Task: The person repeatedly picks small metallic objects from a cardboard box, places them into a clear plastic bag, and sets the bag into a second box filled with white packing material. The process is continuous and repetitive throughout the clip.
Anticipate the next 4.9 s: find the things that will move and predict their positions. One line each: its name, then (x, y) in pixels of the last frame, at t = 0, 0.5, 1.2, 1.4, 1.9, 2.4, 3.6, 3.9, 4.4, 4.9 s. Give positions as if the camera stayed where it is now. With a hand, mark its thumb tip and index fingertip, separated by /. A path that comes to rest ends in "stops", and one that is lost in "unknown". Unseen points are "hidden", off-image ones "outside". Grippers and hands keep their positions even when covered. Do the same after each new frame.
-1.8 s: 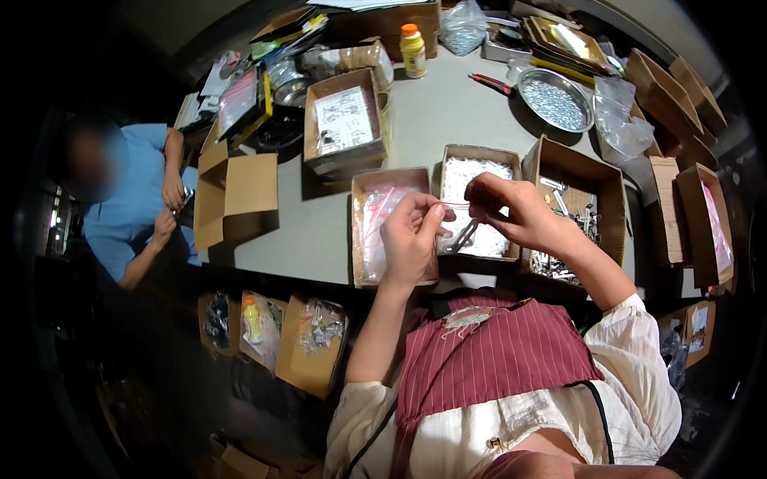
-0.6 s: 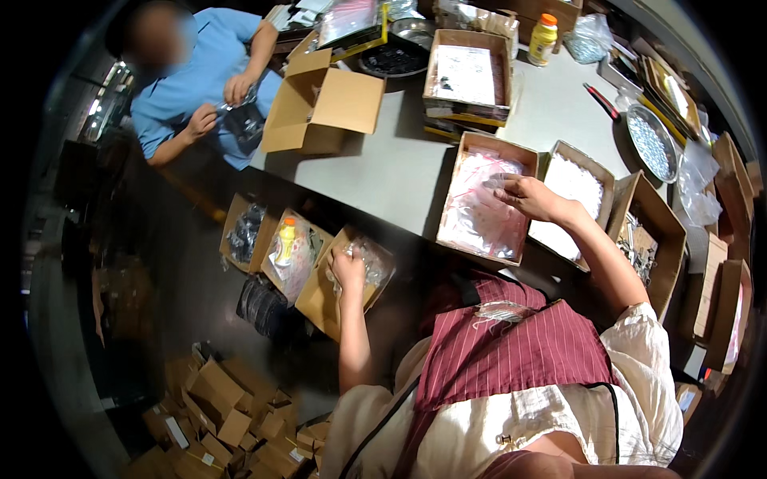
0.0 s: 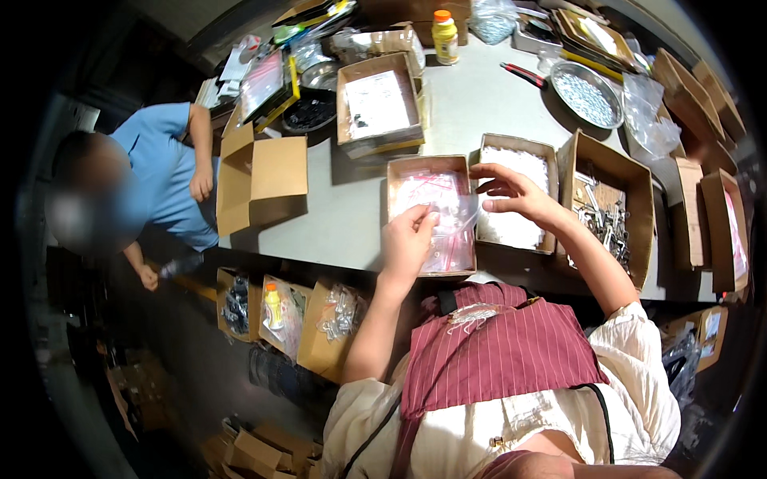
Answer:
small clear zip bag: (453, 216) (423, 201) (406, 190) (411, 186) (468, 207) (509, 211) (504, 212) (500, 214) (505, 213) (524, 214)
bunch of metal brackets: hidden hidden hidden hidden hidden hidden (583, 181) (576, 178) (577, 178) (613, 182)
left hand: (437, 213)/(430, 216) (430, 198)/(412, 215) (408, 187)/(404, 191) (410, 187)/(407, 192) (473, 207)/(463, 204) (515, 222)/(511, 198) (515, 214)/(508, 206) (514, 212)/(508, 204) (517, 215)/(513, 208) (539, 217)/(535, 206)
right hand: (485, 206)/(472, 172) (497, 230)/(497, 209) (523, 201)/(518, 194) (521, 197)/(518, 192) (524, 189)/(521, 181) (547, 226)/(528, 211) (591, 186)/(593, 188) (577, 187)/(585, 188) (580, 187)/(585, 186) (623, 174)/(619, 187)

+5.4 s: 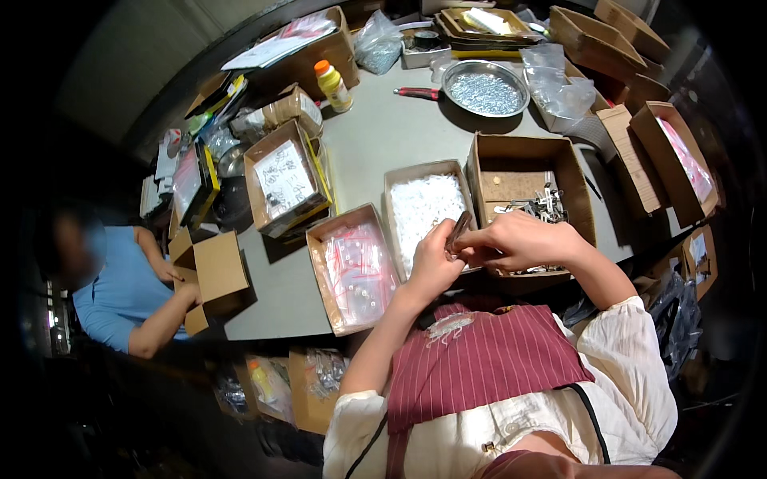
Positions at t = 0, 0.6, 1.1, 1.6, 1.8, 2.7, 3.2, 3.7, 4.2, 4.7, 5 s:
small clear zip bag: (454, 245) (458, 230) (457, 230) (441, 226) (434, 234) (339, 289) (307, 343) hidden hidden hidden hidden
small clear zip bag: hidden hidden hidden hidden hidden hidden hidden (362, 272) (364, 270) (370, 236) (380, 272)
white plastic wall plug: hidden hidden hidden hidden hidden hidden hidden (307, 328) (336, 288) (352, 291) hidden
left hand: (467, 251)/(459, 237) (471, 233)/(458, 219) (472, 243)/(459, 193) (422, 211)/(428, 205) (412, 225)/(413, 219) (317, 284)/(321, 287) (287, 339)/(292, 340) (312, 332)/(306, 325) (342, 276)/(344, 265) (365, 295)/(350, 288) (367, 268)/(367, 263)
right hand: (477, 266)/(467, 255) (468, 211)/(475, 201) (468, 239)/(461, 231) (464, 215)/(462, 198) (452, 225)/(449, 198) (338, 282)/(345, 274) (372, 285)/(360, 265) (360, 263)/(362, 262) (372, 243)/(372, 235) (393, 235)/(380, 222) (386, 260)/(375, 252)

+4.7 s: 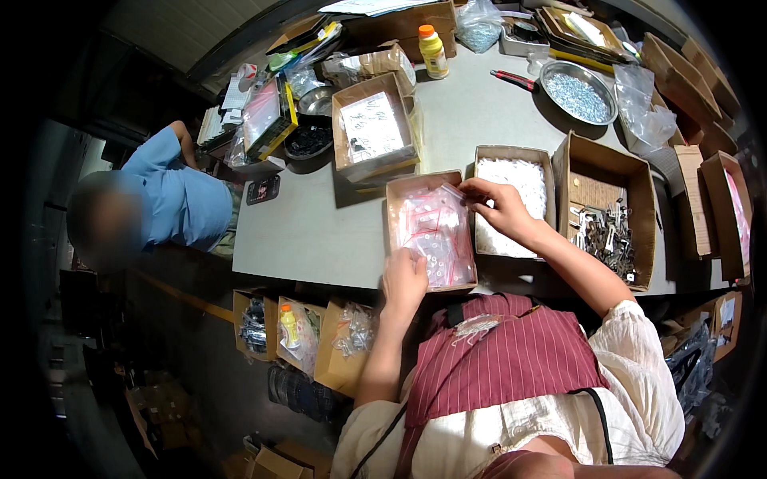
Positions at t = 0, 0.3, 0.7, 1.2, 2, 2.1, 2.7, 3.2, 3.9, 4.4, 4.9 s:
small clear zip bag: (449, 202) (456, 239) (453, 228) (475, 229) (504, 230) (507, 234) (501, 233) (495, 231) (496, 235) (504, 238) (494, 235)
bunch of white plastic wall plugs: hidden hidden hidden (523, 209) (508, 235) hidden hidden hidden hidden hidden hidden
bunch of metal brackets: hidden hidden hidden hidden hidden hidden hidden (575, 207) (571, 220) (572, 225) (568, 216)
left hand: (427, 261)/(413, 251) (444, 233)/(444, 227) (455, 224)/(447, 228) (488, 223)/(477, 222) (506, 229)/(508, 206) (505, 233)/(508, 214) (513, 234)/(507, 223) (505, 231)/(501, 223) (507, 234)/(505, 226) (514, 238)/(512, 231) (507, 234)/(504, 223)
right hand: (472, 207)/(463, 191) (465, 229)/(458, 218) (503, 228)/(500, 212) (521, 205)/(521, 207) (524, 273)/(512, 242) (527, 267)/(515, 241) (586, 200)/(591, 196) (581, 200)/(580, 202) (576, 223)/(575, 214) (580, 218)/(576, 211) (579, 207)/(579, 202)

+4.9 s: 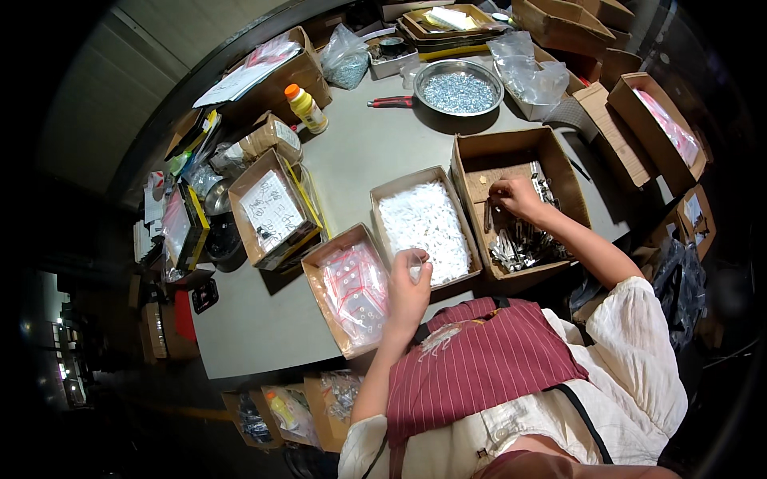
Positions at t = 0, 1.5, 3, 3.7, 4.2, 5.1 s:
small clear zip bag: (416, 271) (416, 224) hidden hidden hidden hidden
small clear zip bag: hidden hidden (364, 294) (388, 296) (385, 279) (411, 267)
bunch of metal brackets: (488, 214) (425, 233) hidden hidden hidden hidden
bunch of white plastic wall plugs: hidden hidden hidden hidden (423, 236) (413, 259)
left hand: (427, 264)/(421, 255) (403, 230)/(407, 215) (367, 322)/(345, 303) (380, 295)/(379, 293) (393, 279)/(382, 285) (422, 267)/(408, 262)
right hand: (495, 200)/(494, 196) (426, 219)/(424, 203) (345, 284)/(366, 296) (419, 249)/(415, 247) (425, 240)/(422, 232) (436, 255)/(419, 250)

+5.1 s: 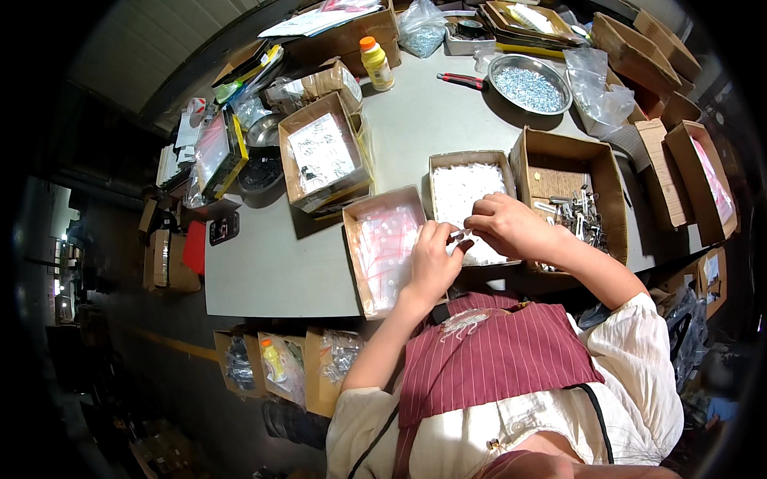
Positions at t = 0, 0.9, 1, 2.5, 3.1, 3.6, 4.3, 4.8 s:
small clear zip bag: (457, 241) (460, 237) (460, 237) (490, 236) (498, 242) (492, 240) (468, 254) (448, 302)
white plastic wall plug: hidden hidden hidden hidden (509, 272) hidden hidden (459, 290)
left hand: (466, 244)/(453, 235) (470, 239)/(465, 227) (471, 239)/(467, 227) (498, 243)/(493, 227) (507, 252)/(501, 231) (494, 250)/(495, 222) (482, 250)/(467, 241) (451, 301)/(447, 293)
right hand: (486, 235)/(470, 225) (491, 237)/(480, 223) (492, 236)/(482, 222) (522, 254)/(505, 246) (528, 269)/(509, 252) (514, 246)/(502, 235) (522, 275)/(503, 259) (507, 289)/(507, 283)

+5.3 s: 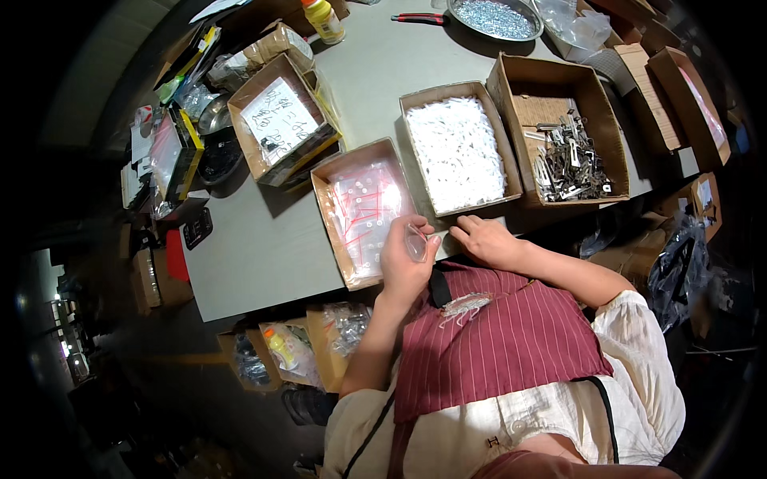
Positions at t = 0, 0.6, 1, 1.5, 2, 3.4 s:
small clear zip bag: (416, 243) (421, 228) (435, 217) (484, 205) (476, 179) (473, 172)
left hand: (434, 237)/(421, 223) (435, 221)/(426, 210) (452, 212)/(444, 201) (498, 209)/(493, 186) (492, 176)/(485, 166) (489, 167)/(482, 158)
right hand: (468, 242)/(460, 230) (472, 236)/(476, 227) (483, 237)/(483, 230) (497, 218)/(492, 204) (570, 116)/(571, 114) (560, 104)/(561, 99)

